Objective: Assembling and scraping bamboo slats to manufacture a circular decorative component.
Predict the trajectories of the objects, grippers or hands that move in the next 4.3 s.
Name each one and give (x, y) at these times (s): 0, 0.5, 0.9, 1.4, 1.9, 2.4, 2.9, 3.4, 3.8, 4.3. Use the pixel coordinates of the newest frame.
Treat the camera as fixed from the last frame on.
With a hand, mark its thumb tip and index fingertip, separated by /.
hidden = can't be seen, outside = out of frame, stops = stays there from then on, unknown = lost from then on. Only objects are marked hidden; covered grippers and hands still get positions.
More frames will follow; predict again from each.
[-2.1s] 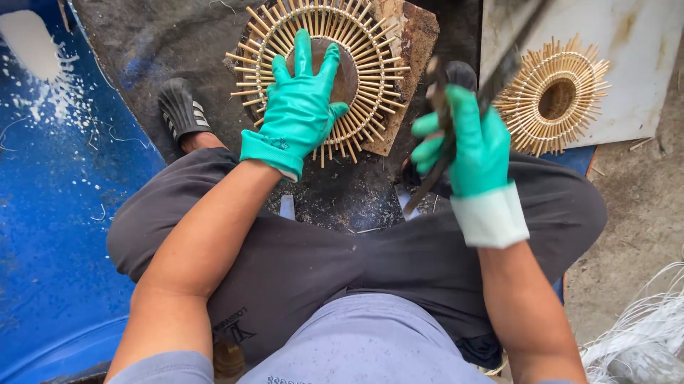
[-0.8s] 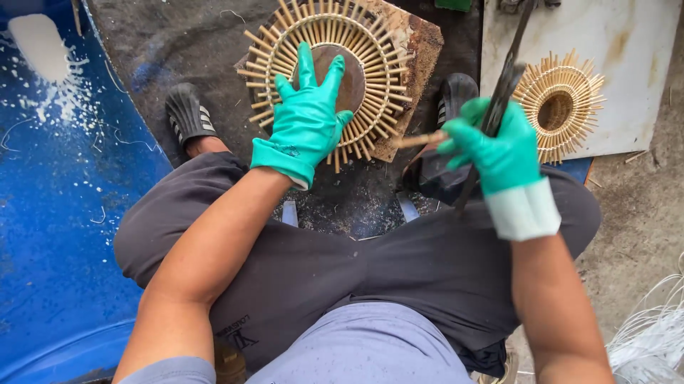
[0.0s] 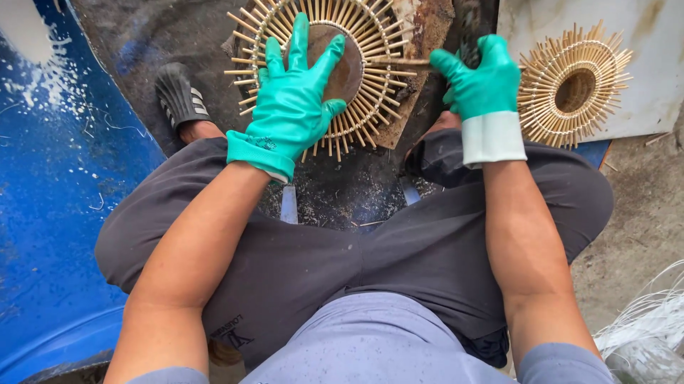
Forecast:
spoked bamboo ring on wooden disc: (323, 66) (323, 80) (321, 84) (319, 80) (321, 77) (324, 78) (324, 76) (326, 76) (328, 80) (336, 75)
long dark metal knife: (468, 53) (469, 60) (450, 61) (446, 60) (463, 59) (470, 57) (478, 64) (527, 159) (536, 156) (477, 71)
thin wooden stick: (433, 63) (447, 72) (436, 79) (434, 76) (444, 75) (451, 77) (445, 70) (392, 120) (400, 129) (438, 83)
left hand: (340, 110)/(339, 42) (343, 124)/(328, 53) (345, 127)/(336, 53) (343, 124)/(338, 54) (347, 123)/(332, 49) (343, 123)/(343, 61) (345, 120)/(342, 52) (340, 116)/(350, 52) (330, 120)/(359, 69) (349, 123)/(357, 54)
right hand: (434, 54)/(465, 50) (440, 63)/(473, 54) (427, 72)/(455, 65) (424, 67)/(454, 63) (438, 65)/(463, 66) (446, 67)/(470, 67) (452, 60)/(469, 57) (412, 114)/(410, 106) (419, 123)/(416, 107) (437, 76)/(452, 75)

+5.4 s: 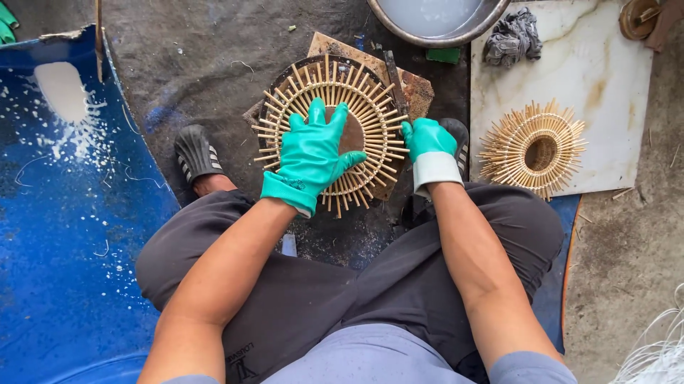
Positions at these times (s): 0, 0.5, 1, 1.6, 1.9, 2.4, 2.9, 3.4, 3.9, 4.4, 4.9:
spoked bamboo ring on wooden disc: (331, 133) (345, 143) (351, 141) (335, 127) (331, 120) (351, 124) (382, 135) (422, 134) (402, 85) (321, 123) (317, 128)
long dark metal knife: (401, 105) (413, 84) (413, 84) (413, 84) (413, 84) (413, 84) (413, 84) (407, 87) (403, 89) (400, 91) (407, 96)
thin wooden stick: (395, 124) hidden hidden (411, 136) stops
left hand: (361, 162)/(341, 106) (354, 149)/(303, 94) (355, 147)/(304, 94) (327, 134)/(270, 85) (332, 141)/(272, 81) (275, 119)/(271, 125) (363, 142)/(365, 120) (447, 163)/(424, 103) (444, 105)/(442, 81) (317, 129)/(327, 112) (336, 158)/(327, 102)
right hand: (404, 125)/(416, 135) (373, 96)/(401, 102) (364, 77)/(396, 75) (397, 96)/(423, 115) (379, 100)/(412, 105) (366, 108)/(390, 80) (408, 87)/(401, 99) (444, 81)/(413, 92) (391, 33)/(406, 28) (398, 113)/(416, 106) (403, 103)/(415, 100)

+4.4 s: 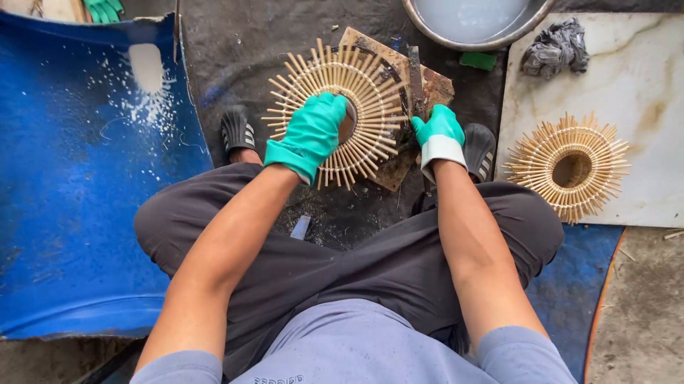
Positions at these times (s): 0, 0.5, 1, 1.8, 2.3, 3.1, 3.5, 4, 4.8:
long dark metal knife: (418, 101) (425, 107) (467, 112) (424, 191) (418, 192) stops
left hand: (331, 120)/(342, 106) (343, 148)/(341, 96) (325, 129)/(307, 106) (345, 133)/(331, 83) (346, 118)/(336, 85) (343, 126)/(340, 94) (342, 126)/(342, 99) (347, 135)/(345, 103) (343, 136)/(351, 107)
right hand: (413, 121)/(433, 118) (420, 114)/(433, 113) (480, 108)/(453, 103) (428, 165)/(414, 167) (426, 168)/(412, 170) (423, 170)/(409, 172) stops

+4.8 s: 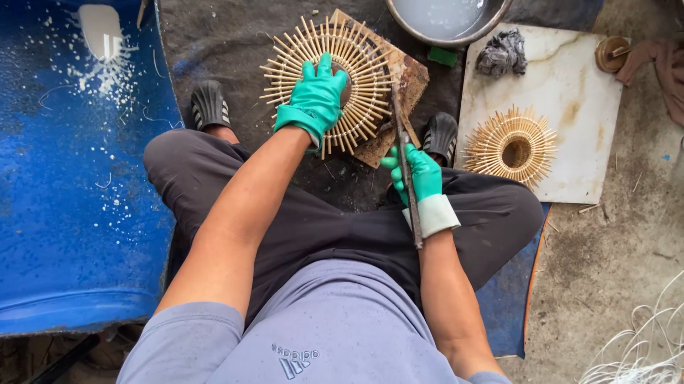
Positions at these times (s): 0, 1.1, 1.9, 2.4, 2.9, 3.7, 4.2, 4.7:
left hand: (332, 108)/(341, 78) (333, 101)/(341, 71) (342, 110)/(346, 81) (339, 107)/(334, 56) (343, 109)/(343, 60) (340, 102)/(341, 54) (335, 104)/(343, 59) (336, 104)/(344, 61)

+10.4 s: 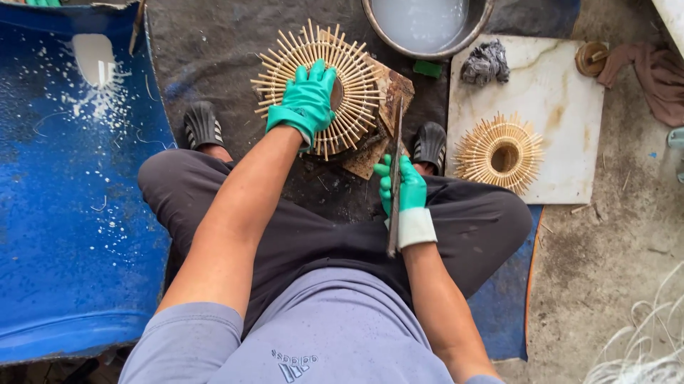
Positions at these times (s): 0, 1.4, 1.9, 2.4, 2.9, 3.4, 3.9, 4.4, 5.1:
left hand: (330, 116)/(331, 68) (329, 118)/(331, 69) (322, 110)/(333, 73) (323, 111)/(337, 76) (335, 117)/(339, 80) (330, 116)/(340, 82) (332, 112)/(343, 87) (337, 121)/(341, 99) (335, 116)/(334, 74)

